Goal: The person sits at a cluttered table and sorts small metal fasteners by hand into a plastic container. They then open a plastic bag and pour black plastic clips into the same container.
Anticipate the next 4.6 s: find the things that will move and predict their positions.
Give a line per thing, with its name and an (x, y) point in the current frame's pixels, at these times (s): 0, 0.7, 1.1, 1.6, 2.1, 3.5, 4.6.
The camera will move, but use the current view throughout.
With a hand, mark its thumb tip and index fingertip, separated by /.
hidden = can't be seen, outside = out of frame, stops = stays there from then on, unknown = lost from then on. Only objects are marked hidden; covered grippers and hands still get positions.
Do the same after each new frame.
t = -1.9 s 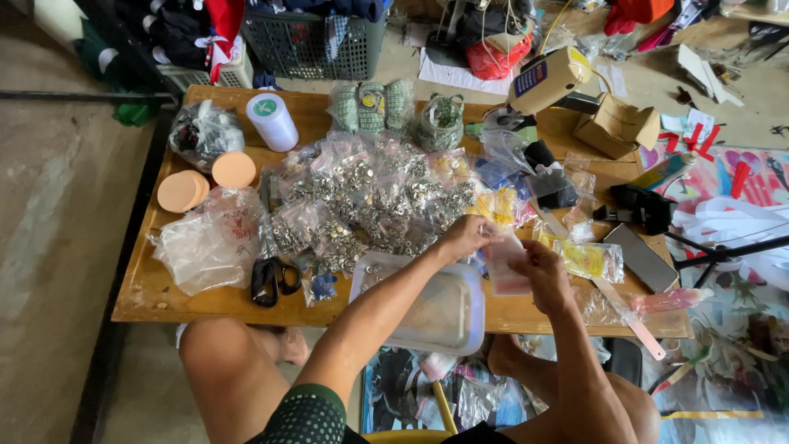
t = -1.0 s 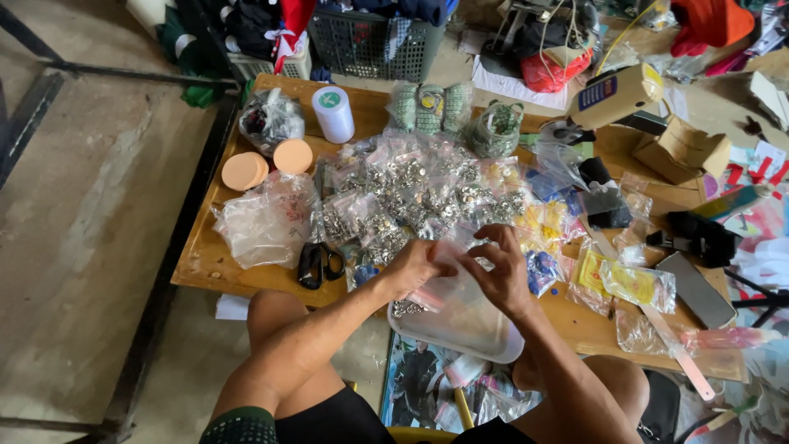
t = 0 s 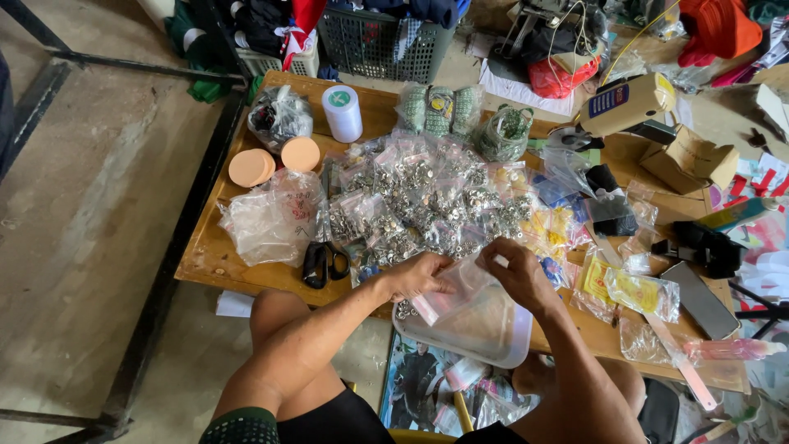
pack of clear zip bags: (446, 291) (438, 285) (429, 260) (527, 258) (558, 308) stops
stack of small red-striped zip bags: hidden (479, 261) (502, 317) (483, 311) (500, 318) (503, 331) (503, 331)
left hand: (463, 294)/(462, 280) (451, 297)/(459, 276) (437, 273)/(441, 256) (537, 270)/(518, 262) (489, 311)/(482, 313) (460, 262)/(466, 261) (471, 275)/(457, 274)
right hand: (481, 261)/(481, 262) (501, 245)/(498, 244) (509, 294)/(502, 292) (539, 244)/(537, 253) (554, 273)/(556, 253) (471, 268)/(468, 272) (464, 276)/(465, 261)

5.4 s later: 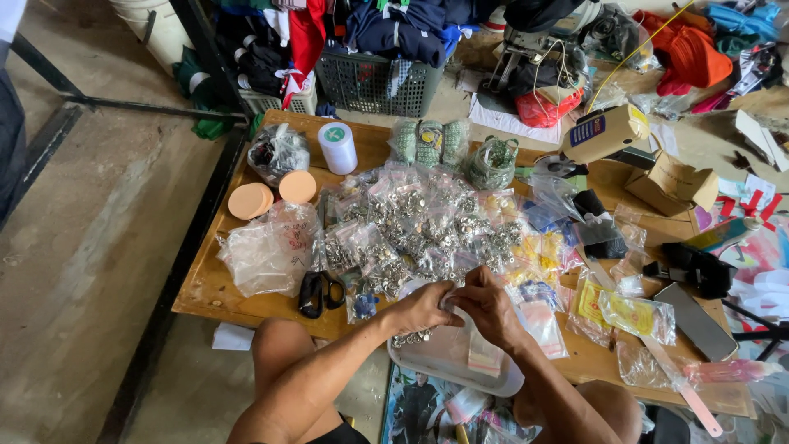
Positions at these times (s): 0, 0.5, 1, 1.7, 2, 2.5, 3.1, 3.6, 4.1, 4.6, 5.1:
small clear zip bag: (450, 305) (454, 301) (445, 297) (449, 295) (442, 291) (451, 289) (421, 284) (426, 281) (440, 300) (451, 316) (446, 317)
small silver metal fasteners: (413, 337) (413, 337) (413, 337) (413, 337) (413, 337) (413, 337) (411, 326) (416, 328) (461, 326) (461, 310) (452, 312)
left hand: (465, 323)/(458, 302) (443, 312)/(442, 309) (462, 310)/(460, 289) (445, 281)/(441, 290) (459, 316)/(459, 268) (458, 291)/(454, 286) (439, 283)/(429, 283) (441, 283)/(441, 270) (452, 309)/(450, 292) (463, 327)/(463, 300) (460, 323)/(461, 299)
right hand: (455, 298)/(454, 300) (463, 297)/(465, 299) (456, 297)/(448, 292) (473, 285)/(464, 288) (455, 294)/(452, 291) (463, 286)/(456, 276) (415, 342)/(417, 308) (422, 322)/(415, 315) (462, 320)/(456, 319) (466, 311)/(460, 307) (473, 309)/(455, 309)

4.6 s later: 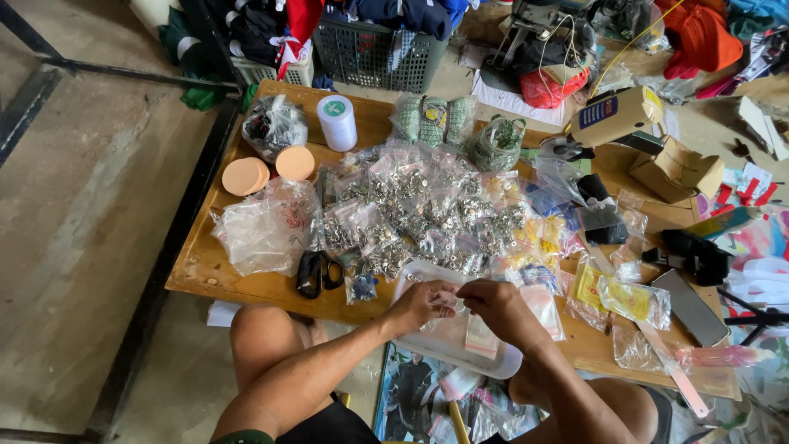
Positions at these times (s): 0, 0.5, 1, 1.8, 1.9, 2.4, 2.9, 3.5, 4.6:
small clear zip bag: (449, 306) (444, 307) (444, 290) (423, 278) (424, 278) (443, 292) (435, 289) (429, 283) (439, 293)
small silver metal fasteners: (461, 302) (453, 304) (436, 302) (419, 291) (420, 290) (431, 306) (428, 302) (424, 297) (433, 305)
left hand: (461, 317)/(462, 290) (458, 313)/(460, 288) (450, 292)/(453, 273) (433, 270)/(439, 255) (433, 272)/(440, 257) (453, 297)/(457, 278) (449, 290)/(454, 272) (438, 281)/(444, 264) (450, 289)/(452, 273)
right hand: (465, 301)/(458, 297) (473, 300)/(454, 300) (481, 281)/(469, 276) (415, 323)/(409, 318) (421, 317)/(418, 314) (467, 289)/(471, 282) (476, 277)/(470, 273) (454, 299)/(454, 298) (454, 292)/(452, 287)

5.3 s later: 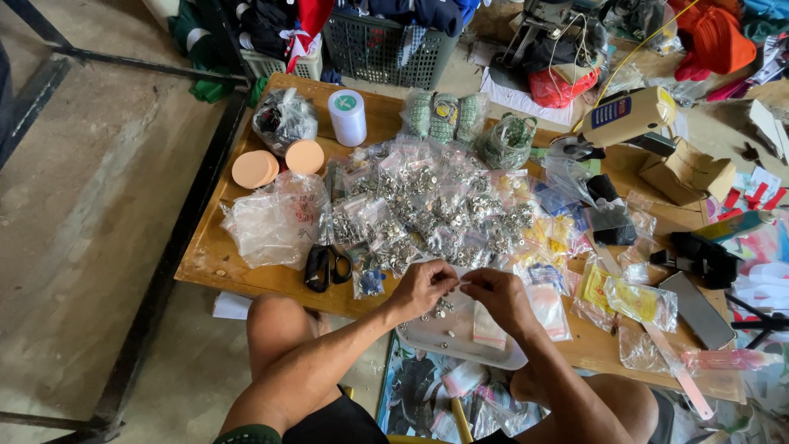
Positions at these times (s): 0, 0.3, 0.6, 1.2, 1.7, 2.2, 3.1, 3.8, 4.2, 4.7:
small clear zip bag: (449, 296) (446, 297) (443, 289) (449, 238) (456, 237) hidden hidden hidden hidden hidden
small silver metal fasteners: (443, 305) (439, 307) (438, 301) (447, 246) (455, 244) hidden hidden hidden hidden hidden
left hand: (455, 284)/(456, 285) (454, 282)/(452, 289) (452, 269)/(449, 275) (421, 250)/(421, 243) (429, 257)/(435, 255) (444, 278)/(445, 282) (464, 289)/(467, 285) (465, 290)/(450, 286) (466, 293)/(455, 292) (463, 297)/(449, 291)
right hand: (465, 290)/(463, 281) (459, 288)/(456, 286) (455, 279)/(465, 286) (458, 215)/(455, 220) (489, 263)/(490, 260) (506, 323)/(502, 315) (472, 296)/(469, 269) (464, 293)/(461, 282) (462, 295)/(460, 282) (458, 289)/(459, 291)

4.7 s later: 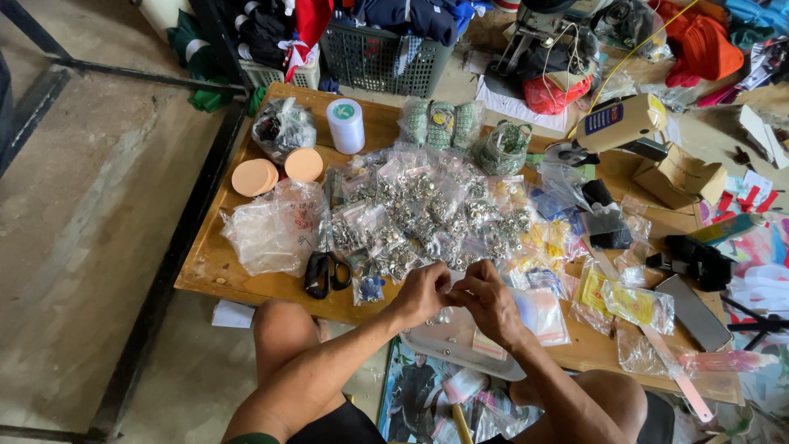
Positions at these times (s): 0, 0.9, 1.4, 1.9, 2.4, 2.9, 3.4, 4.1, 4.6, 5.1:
small clear zip bag: (449, 291) (450, 284) (447, 293) (445, 291) (423, 283) (421, 281) (422, 279) (424, 277) (426, 277) (428, 282)
left hand: (459, 299)/(446, 293) (455, 296)/(453, 272) (466, 303)/(459, 292) (460, 302)/(465, 289) (437, 296)/(430, 290) (440, 285)/(430, 286) (442, 284)/(431, 285) (439, 283)/(430, 284) (439, 286)/(429, 284) (438, 284)/(429, 278)
right hand: (454, 291)/(455, 293) (449, 290)/(452, 294) (452, 292)/(448, 288) (448, 293)/(452, 292) (458, 342)/(459, 342) (432, 317)/(424, 304) (436, 313)/(424, 308) (419, 330)/(409, 322) (411, 342)/(404, 311) (406, 326)/(410, 327)

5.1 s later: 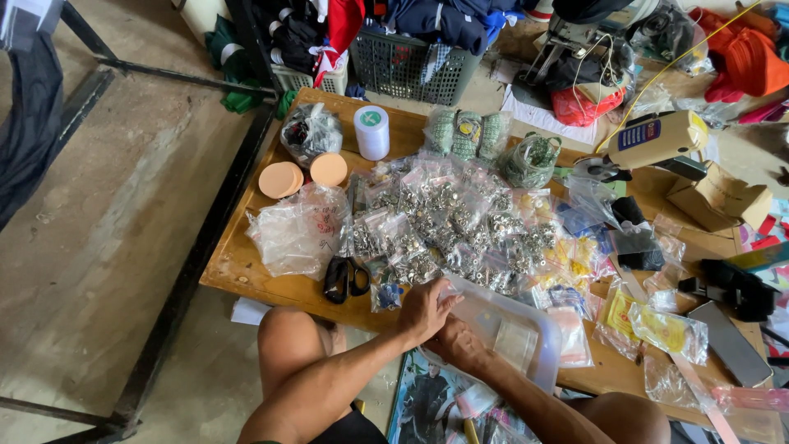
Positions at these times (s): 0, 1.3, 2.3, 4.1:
small clear zip bag: (449, 294) (447, 292) (467, 317) (459, 293)
left hand: (459, 296)/(450, 289) (457, 292)/(448, 292) (486, 336)/(479, 312) (472, 303)/(464, 289)
right hand: (424, 336)/(428, 337) (435, 357)/(437, 363) (520, 301)/(507, 297) (444, 330)/(449, 318)

